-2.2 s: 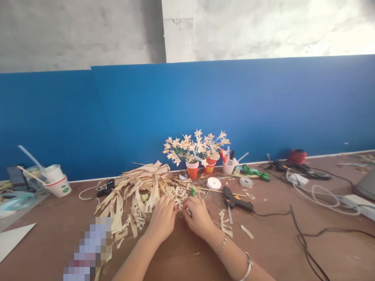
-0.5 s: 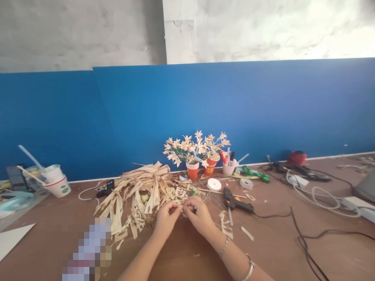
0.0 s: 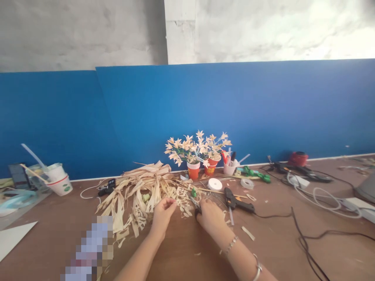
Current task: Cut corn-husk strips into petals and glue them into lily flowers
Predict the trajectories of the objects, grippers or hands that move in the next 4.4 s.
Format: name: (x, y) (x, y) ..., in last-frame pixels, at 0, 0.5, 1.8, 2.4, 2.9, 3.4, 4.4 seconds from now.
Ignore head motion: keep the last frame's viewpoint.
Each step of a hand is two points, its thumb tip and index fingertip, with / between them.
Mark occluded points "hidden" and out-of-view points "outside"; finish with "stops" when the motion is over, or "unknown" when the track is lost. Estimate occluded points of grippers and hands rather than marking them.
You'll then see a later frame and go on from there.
black-handled scissors: (196, 208) (193, 202) (183, 213) (183, 213) (184, 215) (196, 201) hidden
left hand: (178, 203)/(176, 203) (176, 201)/(175, 200) (174, 200)/(173, 202) (174, 201)/(172, 202) (173, 202)/(173, 203) (177, 207)/(175, 206) (179, 218)/(186, 211)
right hand: (203, 214)/(201, 208) (196, 208)/(191, 197) (179, 218)/(181, 214) (178, 218)/(182, 215) (179, 220)/(182, 217) (194, 207)/(195, 200) (198, 209)/(188, 206)

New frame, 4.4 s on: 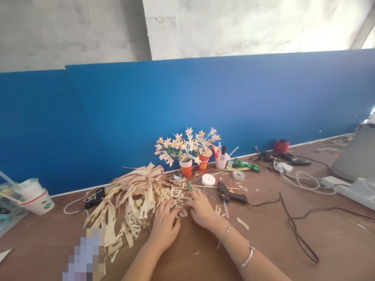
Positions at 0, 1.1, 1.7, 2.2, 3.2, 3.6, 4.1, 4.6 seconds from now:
thin wire stem: hidden hidden hidden hidden (204, 185) (198, 190) (200, 187) (183, 188)
left hand: (175, 219)/(182, 211) (175, 208)/(176, 211) (175, 209)/(176, 211) (170, 208)/(175, 211) (169, 204)/(172, 206) (168, 204)/(172, 204) (166, 205)/(170, 203) (172, 215)/(181, 219)
right hand: (194, 207)/(184, 206) (180, 208)/(178, 211) (184, 207)/(183, 211) (194, 194)/(193, 199) (211, 186)/(208, 188) (204, 192)/(202, 194) (208, 189)/(205, 192) (187, 190)/(181, 191)

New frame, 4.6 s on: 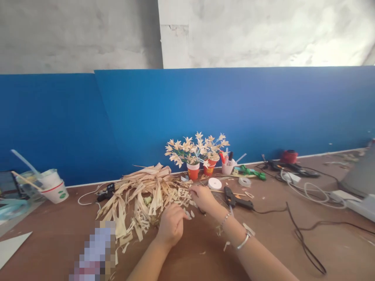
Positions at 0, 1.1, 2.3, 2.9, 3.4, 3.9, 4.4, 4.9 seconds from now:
thin wire stem: (189, 190) (173, 195) (175, 197) (175, 196) (174, 197) (175, 197) (174, 199) (185, 184)
small pale green strip: hidden (167, 197) (174, 196) (175, 196) (175, 196) (175, 195) (176, 196) (188, 183)
left hand: (179, 214)/(188, 220) (164, 199)/(166, 194) (172, 202)/(171, 202) (174, 200)/(175, 204) (174, 200)/(174, 206) (174, 201)/(175, 205) (171, 202)/(171, 206) (145, 193)/(145, 195)
right hand: (194, 192)/(188, 193) (175, 198)/(173, 197) (176, 196)/(180, 198) (175, 198)/(179, 200) (173, 199)/(178, 202) (174, 199)/(179, 201) (174, 199)/(178, 202) (187, 185)/(188, 188)

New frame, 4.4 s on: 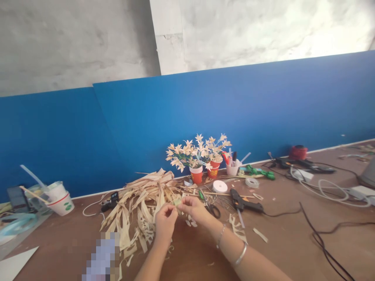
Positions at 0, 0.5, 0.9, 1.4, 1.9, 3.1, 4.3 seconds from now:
thin wire stem: (178, 205) (189, 189) (173, 211) (176, 204) (180, 205) (185, 209) (190, 218)
small pale green strip: (179, 202) (191, 187) hidden hidden hidden hidden hidden
left hand: (175, 209)/(176, 213) (148, 201)/(148, 202) (168, 202)/(165, 205) (180, 206)/(178, 208) (183, 206)/(184, 213) (185, 207)/(188, 216) (187, 219)/(192, 221)
right hand: (177, 205)/(182, 208) (190, 190)/(191, 193) (177, 225)/(165, 224) (175, 203)/(176, 208) (178, 201)/(181, 207) (187, 212)/(187, 215) (189, 219)/(191, 223)

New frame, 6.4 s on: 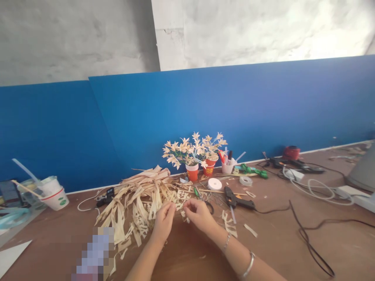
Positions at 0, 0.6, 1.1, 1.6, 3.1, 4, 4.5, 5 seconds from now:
right hand: (185, 210)/(185, 212) (187, 209)/(184, 207) (189, 204)/(188, 208) (190, 204)/(189, 206) (181, 206)/(183, 210) (182, 207)/(182, 206) (183, 210)/(184, 213) (182, 205)/(185, 211)

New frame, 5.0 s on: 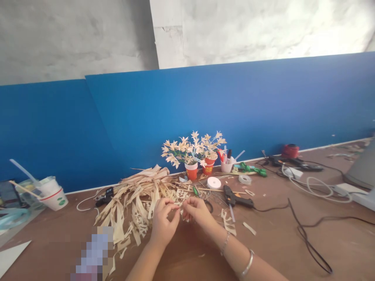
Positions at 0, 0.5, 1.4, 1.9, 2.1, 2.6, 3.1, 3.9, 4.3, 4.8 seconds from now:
left hand: (176, 209)/(179, 210) (177, 209)/(179, 209) (175, 205)/(176, 212) (172, 204)/(174, 210) (172, 204)/(173, 212) (170, 203)/(172, 210) (169, 203)/(170, 212) (175, 205)/(177, 208) (171, 203)/(172, 207) (170, 202)/(171, 207)

